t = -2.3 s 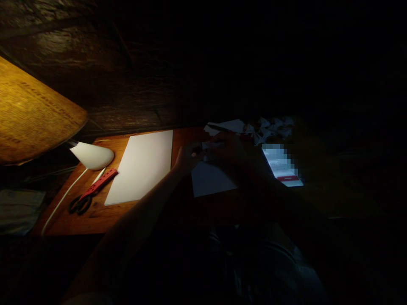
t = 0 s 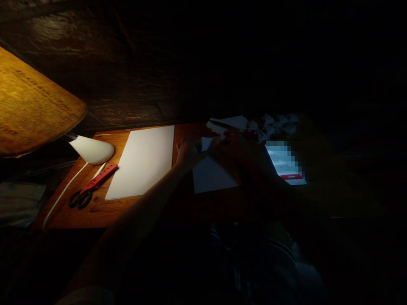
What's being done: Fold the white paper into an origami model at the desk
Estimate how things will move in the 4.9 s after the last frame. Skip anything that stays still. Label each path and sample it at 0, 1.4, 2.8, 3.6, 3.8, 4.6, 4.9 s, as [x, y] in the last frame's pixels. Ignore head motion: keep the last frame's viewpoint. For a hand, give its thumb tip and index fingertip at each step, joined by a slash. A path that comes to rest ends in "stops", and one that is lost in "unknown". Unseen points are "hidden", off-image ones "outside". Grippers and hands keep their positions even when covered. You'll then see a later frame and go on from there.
left hand: [206, 153]/[200, 152] [205, 154]/[206, 154] [205, 152]/[205, 153] [206, 153]/[206, 154] [207, 154]/[208, 152] [205, 154]/[208, 145] [205, 154]/[210, 146]
right hand: [220, 147]/[222, 136] [215, 152]/[216, 146] [213, 151]/[212, 148] [210, 150]/[209, 145] [210, 150]/[210, 147] [214, 151]/[213, 147] [213, 153]/[211, 147]

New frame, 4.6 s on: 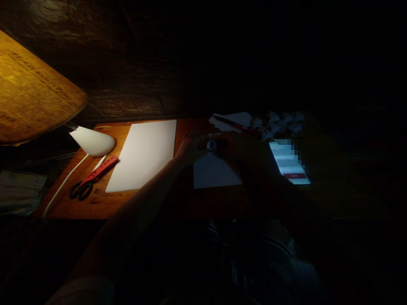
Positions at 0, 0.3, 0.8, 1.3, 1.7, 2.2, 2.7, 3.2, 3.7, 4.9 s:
left hand: [207, 150]/[210, 141] [206, 150]/[212, 142] [206, 151]/[214, 143] [207, 152]/[214, 144] [208, 152]/[214, 144] [207, 154]/[215, 146] [208, 152]/[214, 149] [207, 152]/[214, 151] [208, 152]/[215, 153] [207, 153]/[208, 154]
right hand: [216, 148]/[215, 143] [216, 149]/[213, 143] [214, 151]/[211, 141] [214, 154]/[210, 140] [213, 154]/[209, 141] [215, 156]/[212, 143] [214, 156]/[213, 144] [217, 152]/[213, 146] [216, 152]/[215, 145] [215, 154]/[215, 146]

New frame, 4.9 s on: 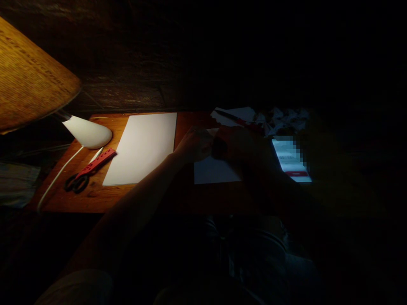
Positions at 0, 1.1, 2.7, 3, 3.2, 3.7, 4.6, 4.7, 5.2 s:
left hand: [207, 148]/[209, 150] [207, 149]/[207, 149] [207, 148]/[211, 146] [207, 148]/[209, 148] [208, 147]/[210, 149] [206, 148]/[213, 149] [202, 150]/[216, 147] [202, 151]/[217, 146] [203, 151]/[215, 149]

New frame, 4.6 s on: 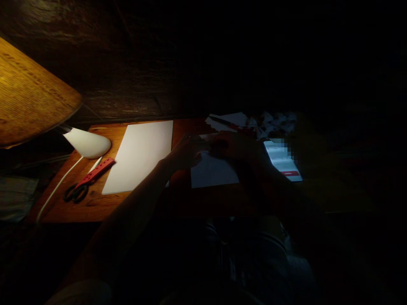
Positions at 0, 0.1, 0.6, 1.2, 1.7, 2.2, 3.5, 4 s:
left hand: [198, 155]/[211, 151] [198, 156]/[212, 150] [200, 156]/[211, 153] [201, 154]/[208, 155] [205, 148]/[205, 145] [208, 149]/[207, 147] [206, 141]/[200, 145] [206, 142]/[198, 145]
right hand: [214, 150]/[211, 147] [213, 151]/[212, 148] [212, 152]/[213, 148] [210, 152]/[215, 145] [212, 151]/[213, 145] [210, 152]/[212, 144] [206, 142]/[209, 144] [208, 142]/[208, 146]

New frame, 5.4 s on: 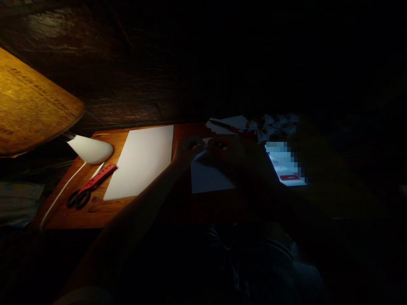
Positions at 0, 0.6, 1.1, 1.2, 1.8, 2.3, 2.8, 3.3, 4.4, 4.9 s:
right hand: [204, 146]/[208, 151] [210, 144]/[211, 149] [211, 141]/[214, 145] [211, 142]/[214, 146] [210, 144]/[213, 148] [209, 146]/[214, 149] [210, 146]/[218, 149] [211, 144]/[213, 148] [205, 146]/[213, 149] [207, 145]/[214, 147]

